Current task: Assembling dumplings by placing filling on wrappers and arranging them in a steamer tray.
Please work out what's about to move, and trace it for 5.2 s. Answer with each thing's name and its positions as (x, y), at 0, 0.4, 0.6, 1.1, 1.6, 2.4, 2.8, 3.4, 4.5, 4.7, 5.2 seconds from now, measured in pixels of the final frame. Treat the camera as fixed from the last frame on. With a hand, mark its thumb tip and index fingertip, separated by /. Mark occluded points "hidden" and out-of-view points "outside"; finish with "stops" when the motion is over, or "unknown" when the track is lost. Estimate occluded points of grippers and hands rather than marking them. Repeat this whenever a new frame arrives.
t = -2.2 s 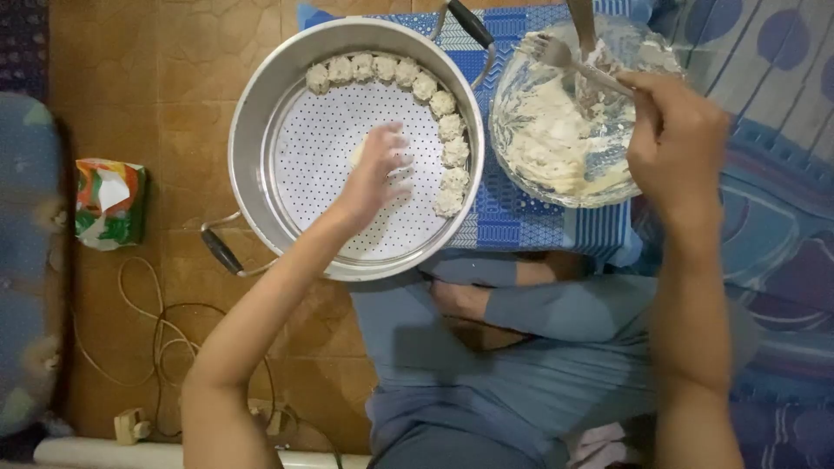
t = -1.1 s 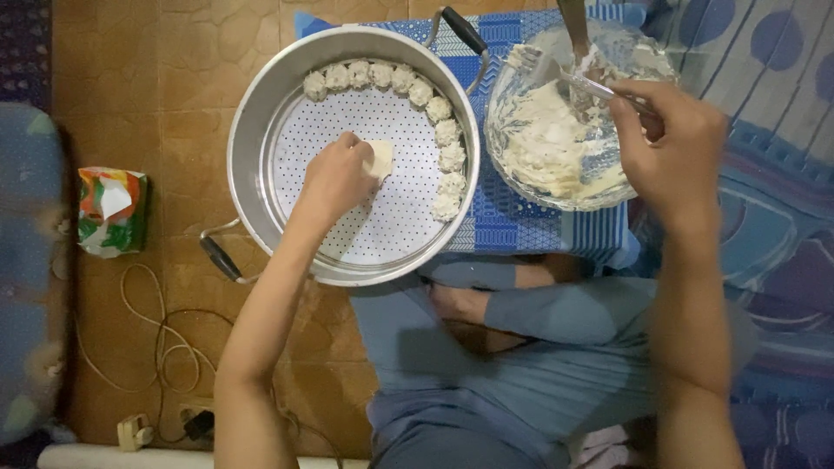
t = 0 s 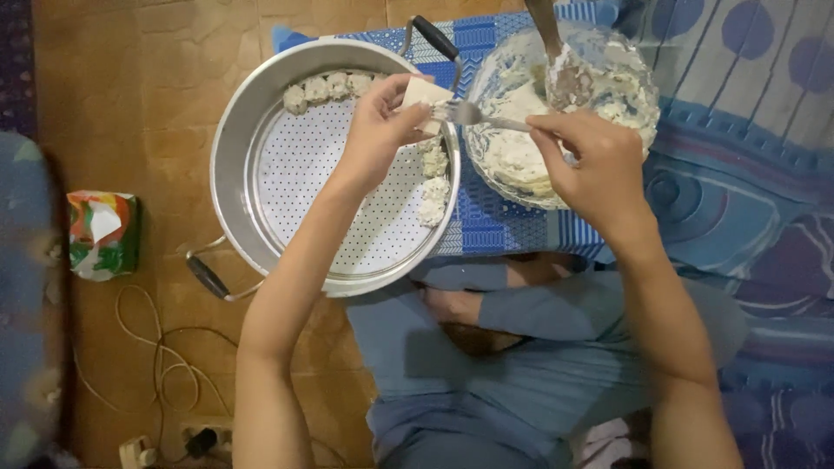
metal fork: (506, 124) (569, 128) (558, 137) (578, 141) (565, 144) (545, 142) (570, 131) (500, 121) (492, 126) (496, 125) (505, 117)
pale square wrapper: (425, 103) (418, 111) (428, 118) (430, 126) (432, 131) (435, 132) (434, 130) (435, 125) (420, 114) stops
left hand: (424, 112)/(429, 80) (414, 112)/(414, 92) (422, 123)/(434, 94) (421, 132)/(436, 103) (425, 130)/(437, 107) (430, 132)/(441, 108) (429, 127)/(440, 103) (411, 109)/(438, 90) (415, 117)/(419, 90) stops
right hand: (537, 130)/(533, 119) (591, 131)/(595, 118) (577, 133)/(585, 129) (616, 133)/(602, 125) (587, 132)/(582, 128) (563, 137)/(560, 135) (579, 128)/(571, 120) (534, 134)/(516, 126) (536, 132)/(515, 121) (539, 131)/(518, 119) (550, 126)/(525, 113)

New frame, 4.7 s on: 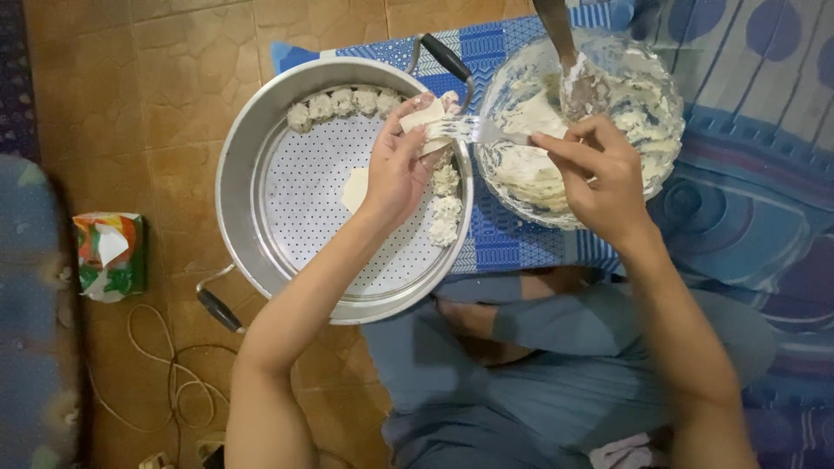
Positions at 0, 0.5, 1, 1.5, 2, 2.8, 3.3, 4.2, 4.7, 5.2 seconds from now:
metal fork: (508, 137) (518, 129) (506, 139) (506, 140) (495, 151) (498, 149) (508, 140) (497, 146) (503, 142) (491, 153)
left hand: (423, 126)/(426, 98) (423, 129)/(427, 98) (421, 131)/(428, 97) (419, 130)/(426, 97) (421, 136)/(410, 87) (411, 117)/(421, 93) (405, 113)/(403, 84) (420, 119)/(438, 97) stops
right hand: (554, 142)/(531, 131) (565, 138)/(539, 126) (550, 144)/(526, 138) (552, 146)/(524, 137) (536, 172)/(512, 153) (544, 159)/(511, 147) (554, 148)/(526, 138) (536, 158)/(506, 145) (540, 150)/(517, 140) (523, 164)/(498, 153)

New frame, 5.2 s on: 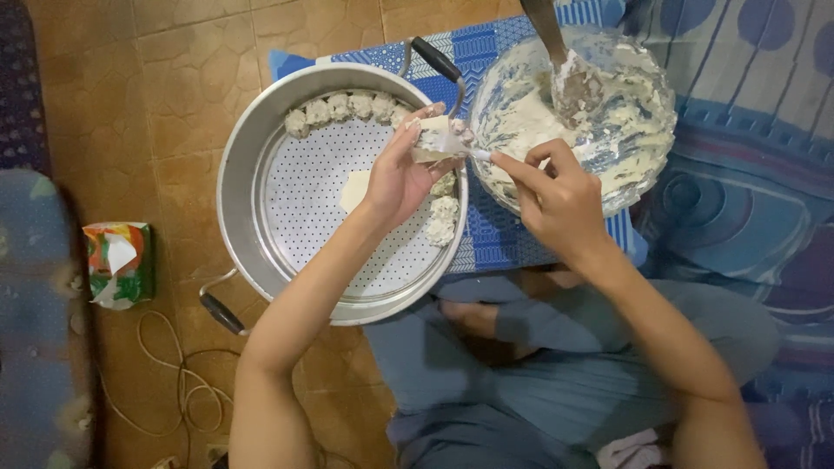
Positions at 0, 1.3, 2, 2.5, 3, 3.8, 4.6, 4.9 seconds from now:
metal fork: (485, 155) (582, 132) (585, 153) (563, 162) (569, 162) (496, 140) (504, 140) (509, 135)
left hand: (415, 123)/(438, 102) (401, 118)/(425, 98) (420, 139)/(430, 108) (420, 135)/(434, 108) (413, 125)/(436, 105) stops
right hand: (517, 165)/(492, 154) (626, 145)/(611, 125) (600, 143)/(611, 148) (577, 153)/(583, 158) (587, 156)/(594, 162) (540, 142)/(510, 134) (549, 137)/(520, 132) (552, 134)/(525, 130)

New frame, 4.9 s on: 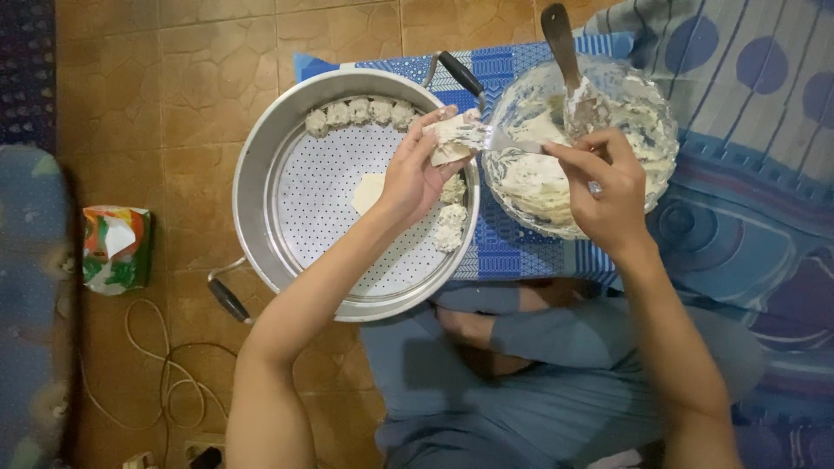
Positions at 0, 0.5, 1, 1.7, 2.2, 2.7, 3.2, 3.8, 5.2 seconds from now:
metal fork: (526, 146) (529, 142) (520, 145) (530, 138) (519, 157) (531, 144) (596, 159) (569, 179) (519, 153)
pale square wrapper: (450, 139) (445, 137) (445, 135) (445, 134) (441, 133) (443, 132) (436, 127) (444, 135) (454, 139)
left hand: (434, 131)/(448, 107) (428, 126)/(441, 105) (427, 127)/(438, 103) (428, 125)/(438, 99) (425, 126)/(430, 97) (426, 124)/(435, 97) (415, 121)/(427, 97) (427, 127)/(440, 106) (451, 139)/(456, 114)
right hand: (568, 148)/(543, 142) (571, 151)/(549, 142) (560, 157)/(538, 146) (574, 149)/(546, 138) (559, 162)/(534, 153) (580, 154)/(545, 144) (616, 160)/(621, 150) (584, 171)/(599, 173) (545, 160)/(534, 150)

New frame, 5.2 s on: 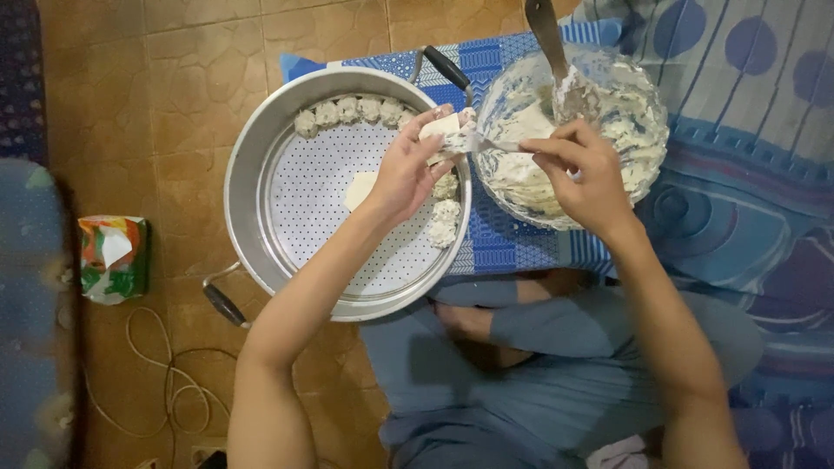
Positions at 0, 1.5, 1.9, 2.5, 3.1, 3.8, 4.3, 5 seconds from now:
metal fork: (508, 147) (516, 136) (516, 136) (499, 150) (492, 152) (505, 146) (494, 154) (507, 145)
pale square wrapper: (443, 135) (429, 130) (432, 129) (429, 126) (426, 124) (423, 124) (423, 121) (431, 129)
left hand: (440, 136)/(444, 110) (431, 133)/(428, 100) (435, 133)/(431, 100) (429, 133)/(425, 96) (419, 130)/(417, 94) (410, 124)/(417, 89) (413, 131)/(400, 84) (414, 129)/(404, 101)
right hand: (535, 153)/(523, 144) (552, 141)/(532, 135) (551, 141)/(532, 134) (534, 153)/(514, 145) (524, 160)/(505, 151) (537, 151)/(519, 143) (523, 169)/(512, 154) (546, 150)/(521, 142)

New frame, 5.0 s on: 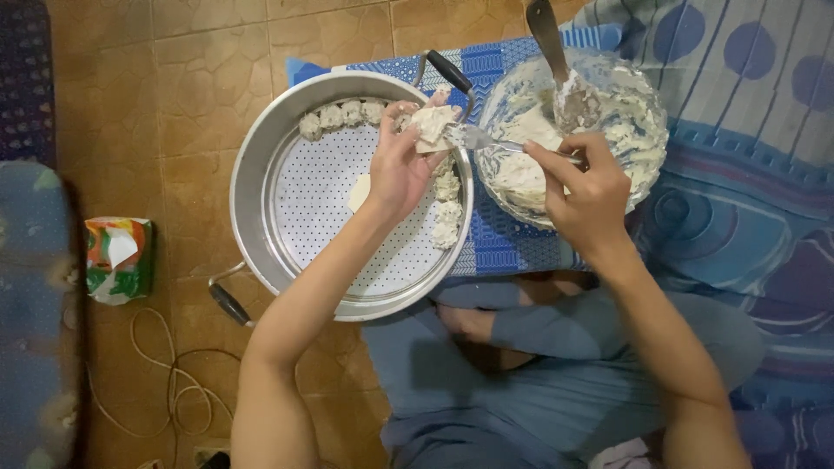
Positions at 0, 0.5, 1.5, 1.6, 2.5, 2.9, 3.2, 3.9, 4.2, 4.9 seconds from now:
metal fork: (509, 146) (573, 141) (554, 178) (554, 178) (508, 141) (505, 149) (508, 149) (511, 143) stops
left hand: (417, 130)/(407, 101) (413, 128)/(402, 90) (415, 124)/(426, 102) (415, 125)/(426, 103) (417, 120)/(429, 99) (440, 136)/(434, 102) (439, 136)/(429, 103) (435, 135)/(429, 95) (434, 133)/(430, 94) (429, 138)/(410, 87)
right hand: (549, 150)/(523, 143) (611, 151)/(597, 135) (573, 173)/(577, 172) (574, 175)/(579, 172) (553, 147)/(530, 140) (535, 153)/(520, 146) (544, 151)/(523, 144) (550, 145)/(529, 142) (551, 144)/(524, 140) (549, 156)/(531, 143)

